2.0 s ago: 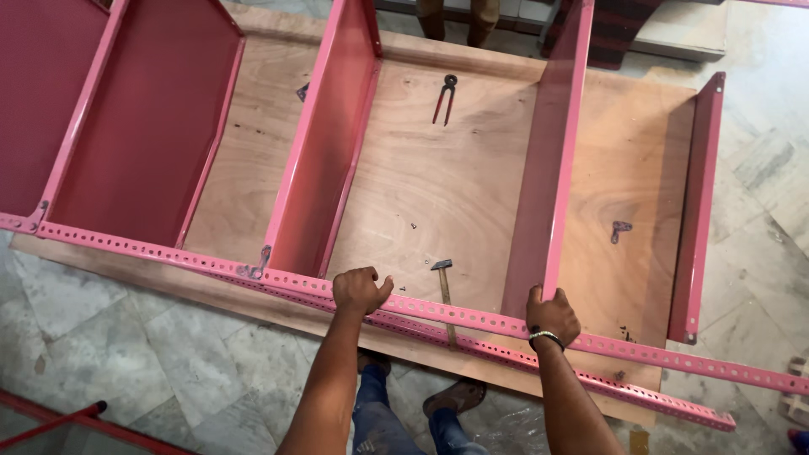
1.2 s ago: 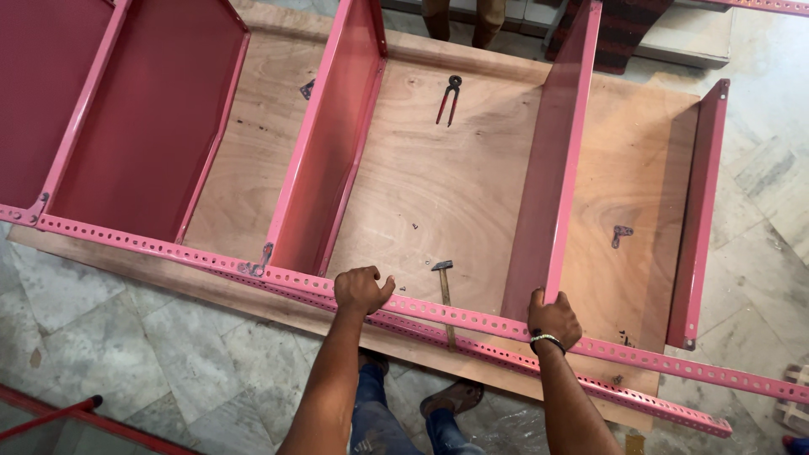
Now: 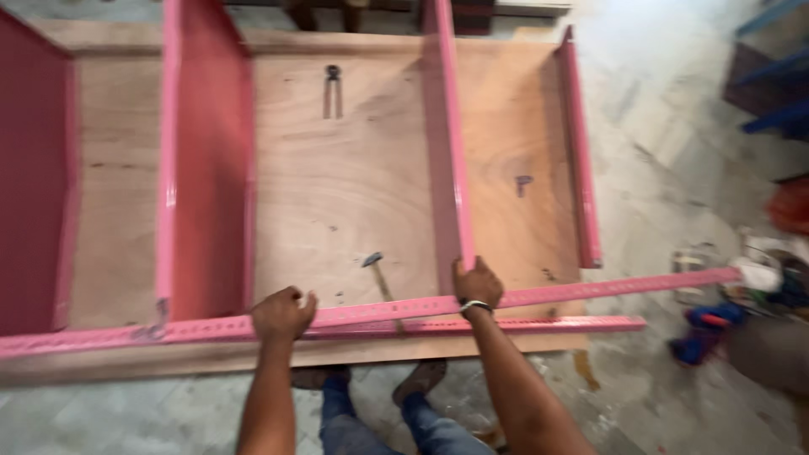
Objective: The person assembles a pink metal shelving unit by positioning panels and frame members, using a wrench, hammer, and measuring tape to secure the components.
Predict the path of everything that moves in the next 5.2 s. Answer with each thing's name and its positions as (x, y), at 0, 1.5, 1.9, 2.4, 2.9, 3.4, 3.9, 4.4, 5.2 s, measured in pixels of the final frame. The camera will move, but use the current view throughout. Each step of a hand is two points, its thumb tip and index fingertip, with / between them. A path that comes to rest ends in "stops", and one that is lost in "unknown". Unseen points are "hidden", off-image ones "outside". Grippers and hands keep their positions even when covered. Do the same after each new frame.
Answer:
pink metal shelf panel: (447, 142) (447, 152) (467, 190) (467, 190) (467, 190) (467, 190) (453, 128) (442, 121) (446, 113)
long pink slotted angle rail: (373, 312) (368, 317) (385, 305) (386, 305) (386, 306) (384, 303) (394, 283) (387, 273) (410, 256)
left hand: (313, 295)/(298, 297) (304, 304)/(290, 311) (299, 297)/(287, 302) (303, 294)/(290, 299) (304, 294)/(292, 300) (305, 292)/(293, 298) (314, 286)/(303, 290) (313, 281)/(303, 284) (342, 149)/(313, 139)
right hand: (457, 258)/(475, 265) (450, 261)/(463, 271) (495, 258)/(491, 262) (487, 261)/(490, 271) (488, 262)/(490, 272) (482, 258)/(484, 268) (439, 130)/(458, 121) (438, 142)/(443, 134) (443, 206)/(454, 185)

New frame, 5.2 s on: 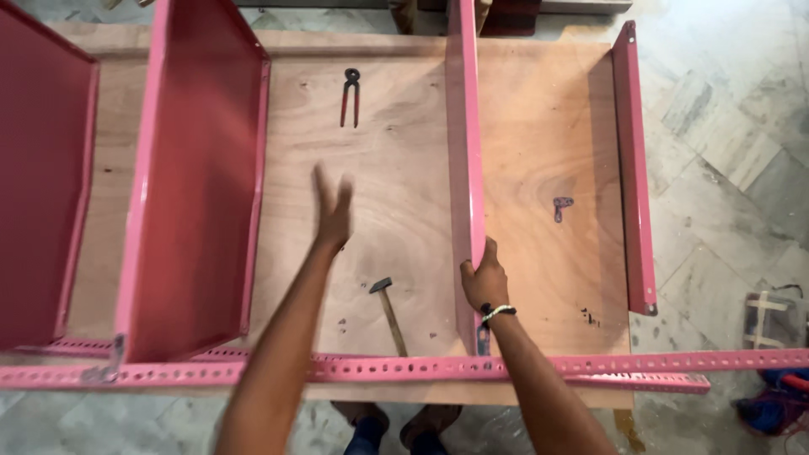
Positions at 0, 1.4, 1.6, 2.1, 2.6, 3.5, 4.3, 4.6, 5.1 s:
pink metal shelf panel: (465, 177) (504, 153) (493, 157) (449, 158) (450, 157) (427, 208) stops
long pink slotted angle rail: (386, 369) (386, 369) (381, 366) (335, 373) (335, 374) (353, 335) (359, 333) (361, 338) (340, 345)
left hand: (347, 185)/(319, 167) (437, 255)/(415, 227) (335, 315)/(312, 301) (296, 332)/(288, 340) (296, 337)/(289, 343) (279, 305)/(275, 308) (272, 297)/(269, 303) (272, 301)/(268, 308) (268, 310)/(265, 317)
right hand: (467, 264)/(485, 238) (486, 247)/(503, 226) (485, 249)/(502, 229) (468, 255)/(485, 238) (468, 256)/(485, 239) (480, 295)/(485, 294) (472, 310)/(478, 316) (471, 313)/(477, 319) (471, 317)/(479, 321)

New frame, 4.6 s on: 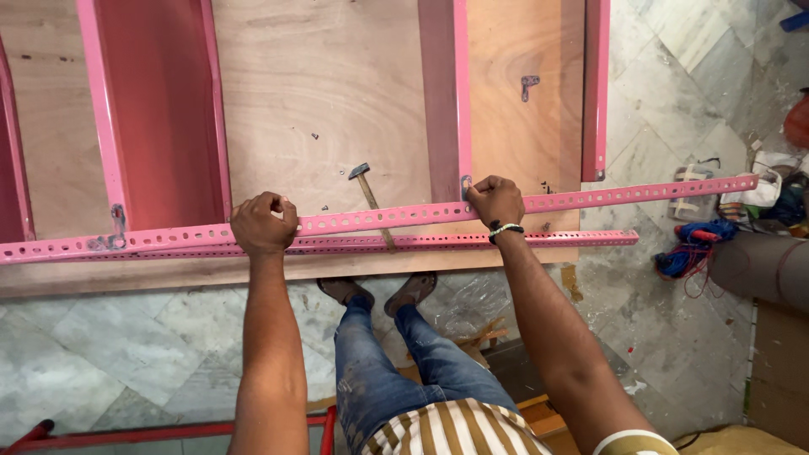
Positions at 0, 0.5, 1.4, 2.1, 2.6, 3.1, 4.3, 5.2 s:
long pink slotted angle rail: (377, 217) (357, 231) (250, 268) (219, 288) (265, 293) (224, 430) stops
small metal bolt: (325, 207) hidden hidden hidden hidden hidden (309, 233) hidden
small metal bolt with nut: (315, 135) (315, 135) (315, 135) (315, 135) (315, 135) (315, 135) (315, 135) (328, 160)
left hand: (283, 198)/(280, 205) (283, 205)/(280, 213) (311, 249)/(276, 211) (307, 280)/(282, 229) (290, 282)/(263, 235) (334, 347)/(307, 334) (320, 240)/(314, 234) (320, 289)/(322, 293)
right hand: (471, 188)/(477, 194) (472, 191)/(478, 195) (484, 320)/(490, 319) (438, 320)/(447, 314) (461, 280)/(467, 272) (477, 287)/(475, 278) (393, 238)/(394, 234) (317, 160)/(314, 155)

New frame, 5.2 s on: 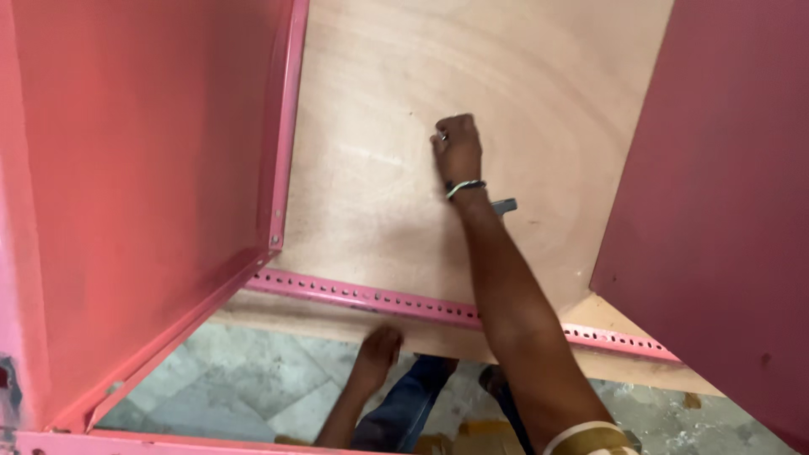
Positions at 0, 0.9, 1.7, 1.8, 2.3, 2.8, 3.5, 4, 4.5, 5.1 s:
small metal bolt with nut: (442, 134) hidden hidden hidden outside outside outside outside outside outside
left hand: (399, 336)/(400, 340) outside outside outside outside outside outside outside outside outside
right hand: (442, 137)/(439, 128) outside outside outside outside outside outside outside outside outside

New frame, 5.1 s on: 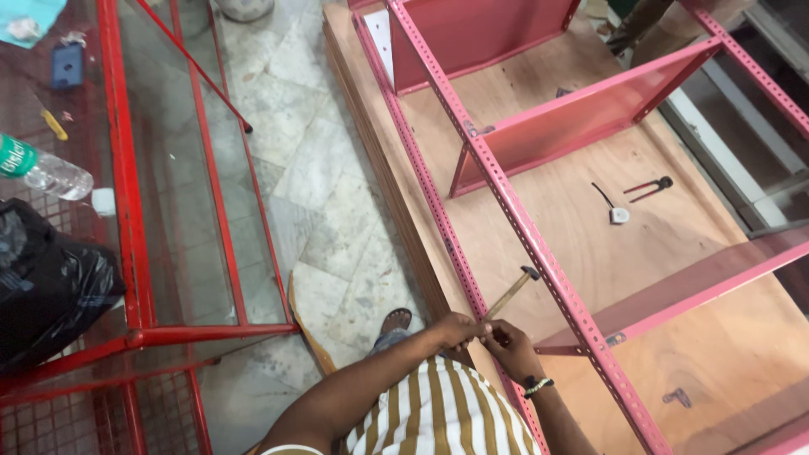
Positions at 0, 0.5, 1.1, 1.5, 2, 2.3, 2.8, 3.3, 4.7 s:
small metal bolt with nut: (485, 331) (488, 335) (489, 283) (489, 253) (461, 238) (449, 231) (453, 230) (450, 230) hidden
left hand: (488, 326)/(478, 341) (488, 325)/(480, 344) (464, 215)/(461, 218) (403, 60)/(389, 44) (449, 211)/(450, 217) (453, 229)/(442, 242) (457, 232)/(445, 241) (456, 229)/(445, 241) (446, 263)/(442, 279)
right hand: (484, 336)/(483, 328) (487, 342)/(486, 340) (494, 301)/(495, 303) (484, 254)/(485, 258) (458, 233)/(459, 237) (442, 232)/(445, 235) (450, 234)/(451, 236) (449, 235)/(450, 236) (443, 264)/(445, 267)

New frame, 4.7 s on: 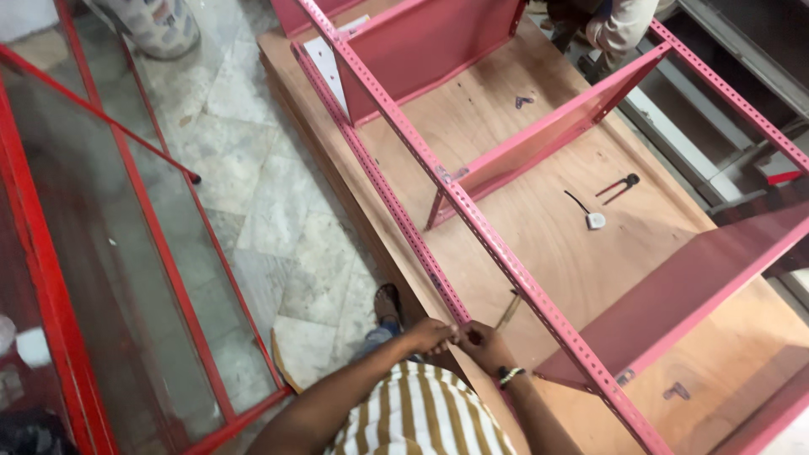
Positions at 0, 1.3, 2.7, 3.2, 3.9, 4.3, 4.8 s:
left hand: (458, 327)/(455, 343) (232, 239)/(240, 247) (280, 110)/(275, 114) (314, 115)/(336, 114) (267, 147)/(281, 143) (256, 133)/(263, 135) (268, 136)/(273, 141)
right hand: (458, 336)/(460, 338) (412, 223)/(454, 207) (349, 107)/(356, 113) (351, 115)/(359, 114) (329, 129)/(344, 119) (353, 101)/(370, 114) (320, 135)/(344, 111)

